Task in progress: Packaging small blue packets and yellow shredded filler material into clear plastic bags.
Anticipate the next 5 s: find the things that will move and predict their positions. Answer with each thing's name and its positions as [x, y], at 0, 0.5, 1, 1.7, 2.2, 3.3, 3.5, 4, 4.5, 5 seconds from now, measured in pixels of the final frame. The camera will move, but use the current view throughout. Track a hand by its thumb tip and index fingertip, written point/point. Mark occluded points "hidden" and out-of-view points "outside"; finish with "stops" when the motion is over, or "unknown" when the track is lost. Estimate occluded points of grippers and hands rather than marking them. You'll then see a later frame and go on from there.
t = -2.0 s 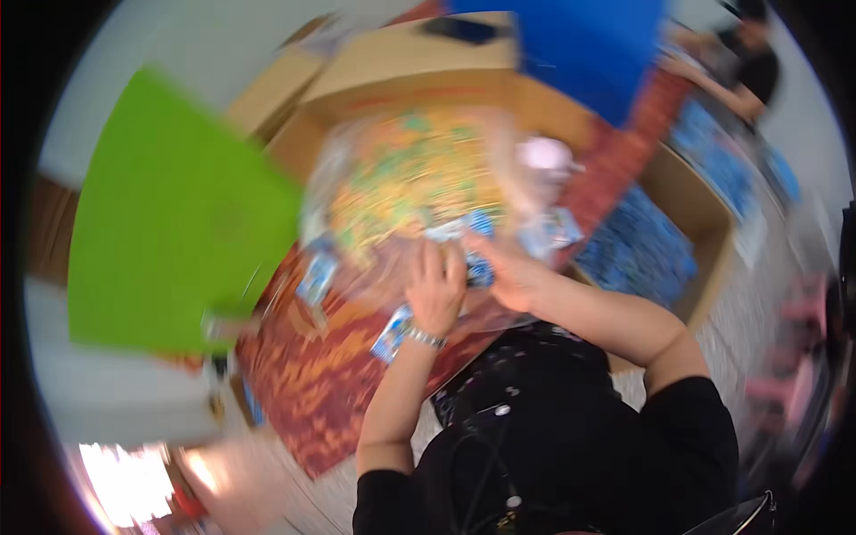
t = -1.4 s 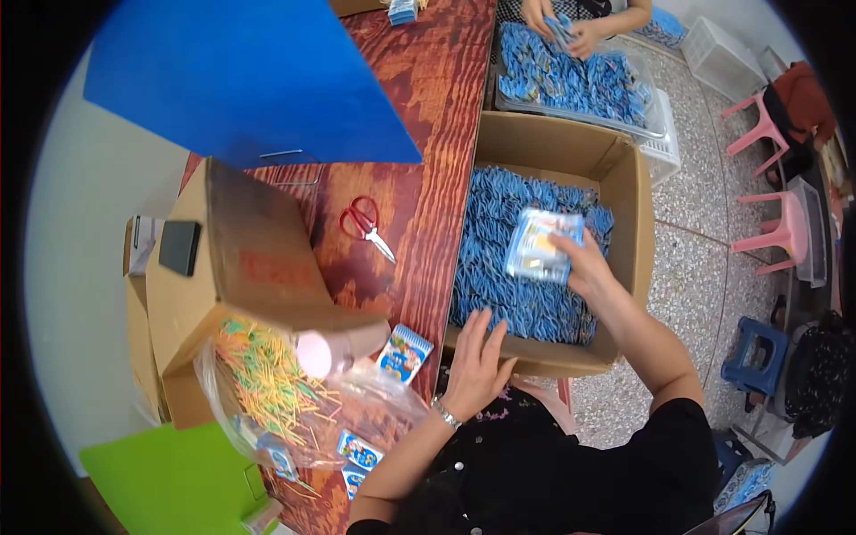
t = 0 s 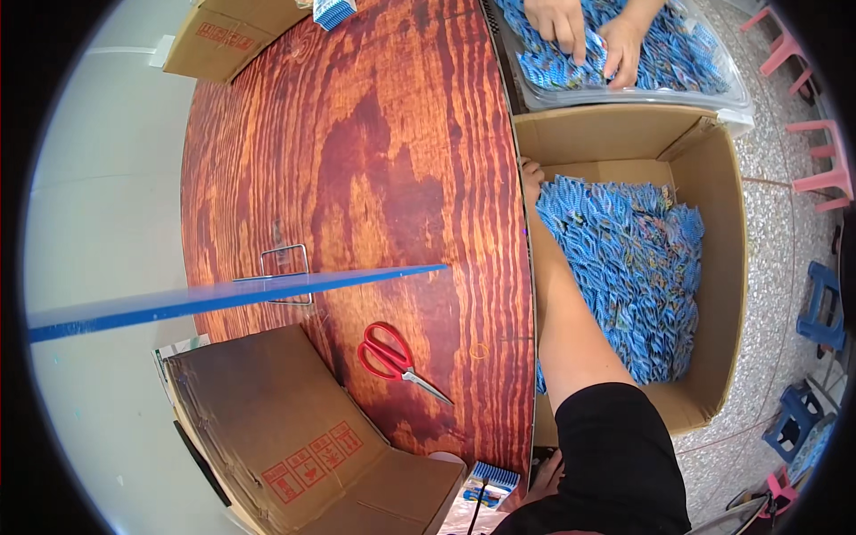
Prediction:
stack of blue packets: hidden [526, 172] [529, 197] hidden hidden hidden hidden hidden hidden hidden
small blue packet: hidden hidden hidden [459, 527] [459, 527] outside [462, 529] outside outside [455, 527]
left hand: [570, 483]/[571, 463] [573, 480]/[576, 459] [600, 489]/[604, 481] outside [503, 531]/[481, 529] outside outside outside/[452, 533] outside outside
right hand: [511, 167]/[525, 160] [504, 185]/[516, 166] [543, 228]/[532, 211] outside/[434, 529] [450, 511]/[444, 508] outside [391, 501]/[388, 490] outside outside [401, 487]/[388, 479]

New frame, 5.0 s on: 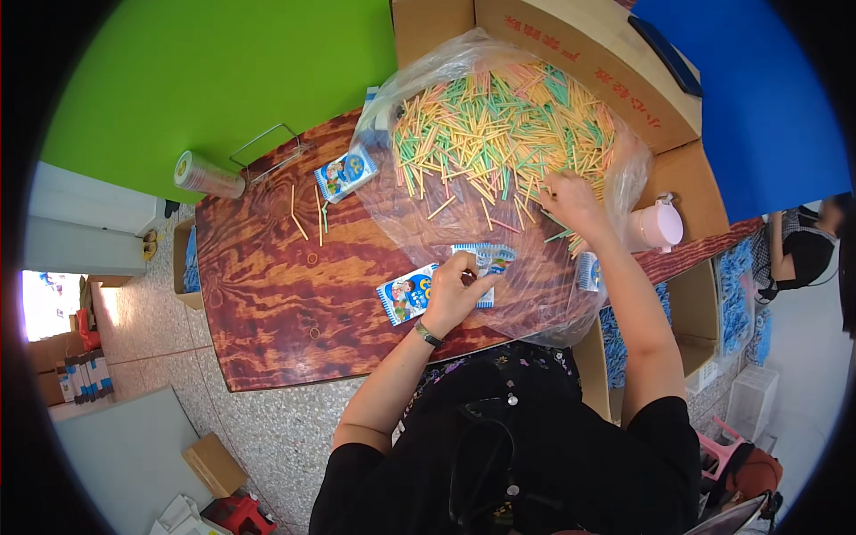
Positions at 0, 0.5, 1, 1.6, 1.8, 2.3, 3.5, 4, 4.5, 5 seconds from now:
small blue packet: [495, 262] [514, 278] [547, 289] [542, 303] [542, 300] hidden [494, 266] [486, 255] [484, 255] [483, 242]
bunch of colored sticks: hidden hidden hidden hidden [528, 155] [557, 191] [540, 230] [541, 236] [539, 228] [506, 234]
left hand: [492, 278]/[478, 274] [508, 294]/[489, 287] [534, 303]/[534, 280] [524, 312]/[524, 293] [525, 313]/[530, 290] unknown
right hand: [543, 195]/[547, 181] [542, 205]/[541, 185] [544, 197]/[541, 183] [535, 179]/[536, 172] [542, 172]/[547, 164] [564, 163]/[555, 168] [547, 239]/[547, 238] [546, 238]/[548, 233] [550, 234]/[552, 223] [514, 251]/[524, 233]

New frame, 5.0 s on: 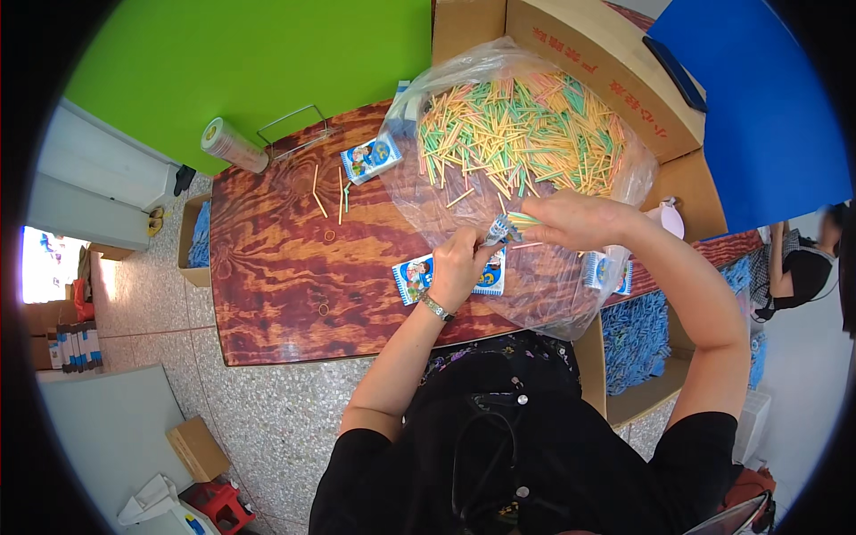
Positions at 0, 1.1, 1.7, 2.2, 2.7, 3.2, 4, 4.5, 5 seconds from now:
small blue packet: [498, 231] [496, 220] [448, 222] [456, 231] [415, 205] [385, 187] stops
bunch of colored sticks: [522, 221] [505, 211] [459, 214] hidden hidden hidden hidden hidden hidden
left hand: [496, 244]/[483, 237] [490, 234]/[488, 214] [441, 230]/[437, 214] [459, 248]/[452, 221] [409, 222]/[405, 210] [378, 201]/[361, 187] [506, 276]/[505, 245] [466, 246]/[468, 230] [485, 256]/[479, 248]
right hand: [529, 236]/[538, 222] [523, 218]/[511, 192] [530, 255]/[525, 242] [480, 214]/[477, 196] [435, 189]/[434, 181] [464, 205]/[456, 196] [520, 213]/[513, 206] [488, 250]/[486, 234] [500, 247]/[500, 241]

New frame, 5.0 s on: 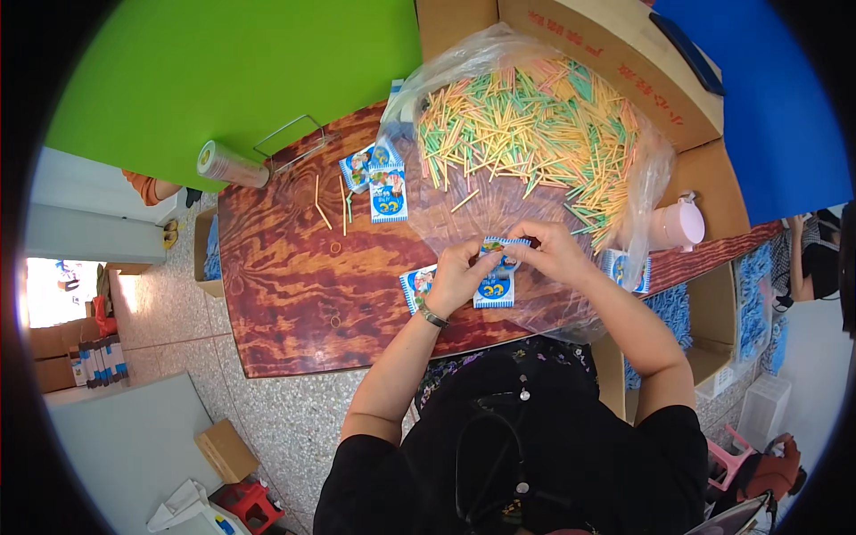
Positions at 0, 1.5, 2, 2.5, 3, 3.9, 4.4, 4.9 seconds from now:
small blue packet: [500, 259] [565, 280] [565, 278] [490, 198] [501, 200] [497, 237] [518, 243] [515, 243]
bunch of colored sticks: hidden hidden [563, 137] [553, 193] [550, 204] [538, 188] [558, 206] [557, 189]
left hand: [497, 259]/[491, 251] [550, 286]/[552, 268] [551, 286]/[553, 267] [494, 197]/[500, 182] [508, 199]/[509, 188] [506, 237]/[505, 228] [519, 238]/[523, 228] [520, 243]/[523, 230]
right hand: [511, 251]/[511, 244] [558, 164]/[558, 157] [563, 149]/[568, 146] [553, 203]/[553, 213] [546, 225]/[549, 230] [547, 202]/[553, 193] [553, 187]/[543, 191] [547, 196]/[545, 198]

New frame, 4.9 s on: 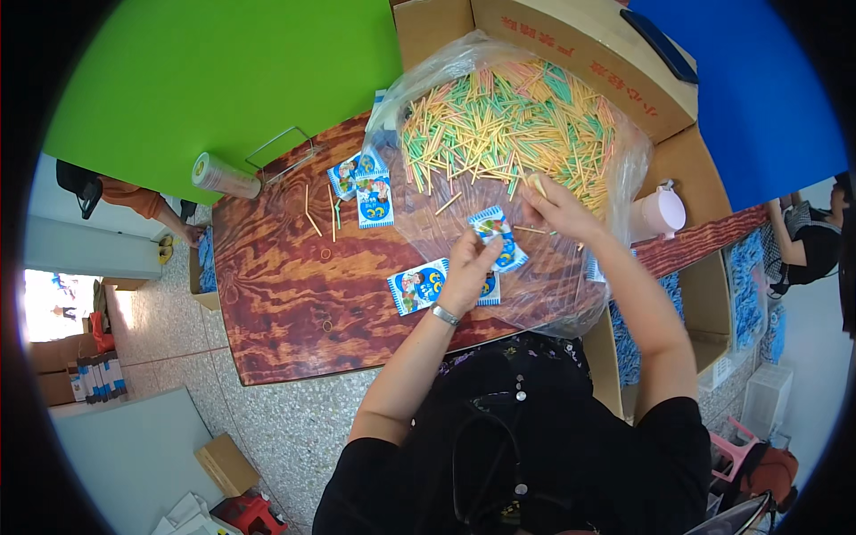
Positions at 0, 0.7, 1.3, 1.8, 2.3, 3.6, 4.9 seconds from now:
small blue packet: [496, 239] [495, 251] [493, 244] [499, 246] [494, 221] [377, 201] [377, 201]
small blue packet: [488, 288] [488, 288] [488, 288] [488, 288] [488, 288] [480, 261] [501, 251]
bunch of colored sticks: [538, 187] [553, 244] [518, 233] [522, 232] [506, 209] hidden hidden
left hand: [502, 241]/[505, 228] [501, 263]/[490, 249] [496, 253]/[486, 236] [492, 255]/[490, 239] [494, 247]/[480, 218] [445, 243]/[433, 226] [508, 265]/[486, 266]
right hand: [528, 194]/[527, 197] [562, 244]/[562, 240] [529, 246]/[536, 231] [536, 245]/[552, 233] [530, 233]/[491, 189] [489, 249]/[488, 239] [535, 166]/[537, 150]

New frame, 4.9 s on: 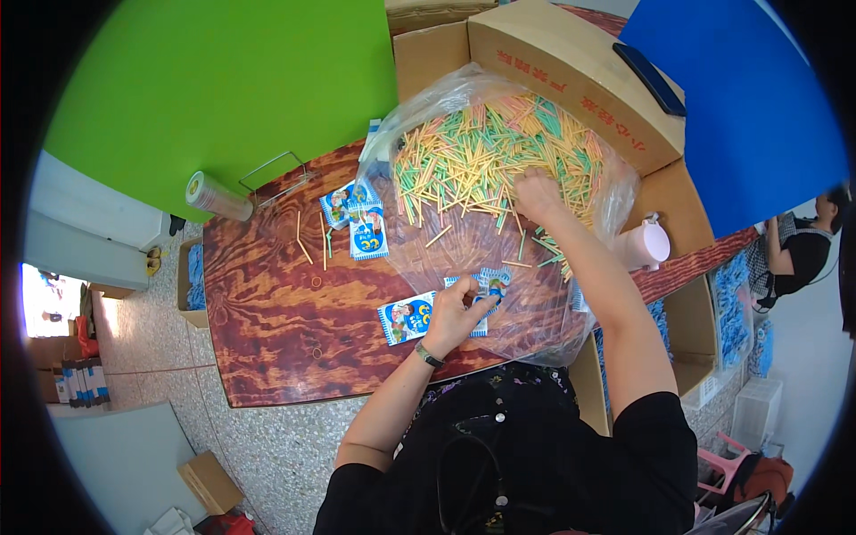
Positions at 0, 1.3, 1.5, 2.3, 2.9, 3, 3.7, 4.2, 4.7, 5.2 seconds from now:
small blue packet: [488, 285] [474, 279] [476, 281] [467, 270] [439, 250] [434, 254] [367, 239] stops
small blue packet: [457, 325] [457, 325] [457, 325] [457, 325] [457, 325] [457, 325] [464, 302] [467, 288] [470, 278] [483, 285]
bunch of colored sticks: hidden [519, 238] [526, 245] [488, 256] [439, 240] [437, 242] hidden hidden hidden hidden
left hand: [495, 298]/[473, 299] [479, 290]/[474, 279] [476, 291]/[467, 279] [461, 279]/[456, 266] [451, 270]/[436, 250] [447, 269]/[433, 247] [363, 241]/[350, 240] [468, 297]/[461, 292] [468, 288]/[458, 288] [484, 296]/[470, 297]
right hand: [522, 198]/[524, 182] [532, 233]/[533, 231] [531, 245]/[535, 245] [504, 267]/[507, 251] [475, 250]/[448, 202] [460, 252]/[439, 221] [470, 285]/[474, 270] [479, 276]/[476, 266] [513, 221]/[508, 214] [527, 189]/[537, 179]

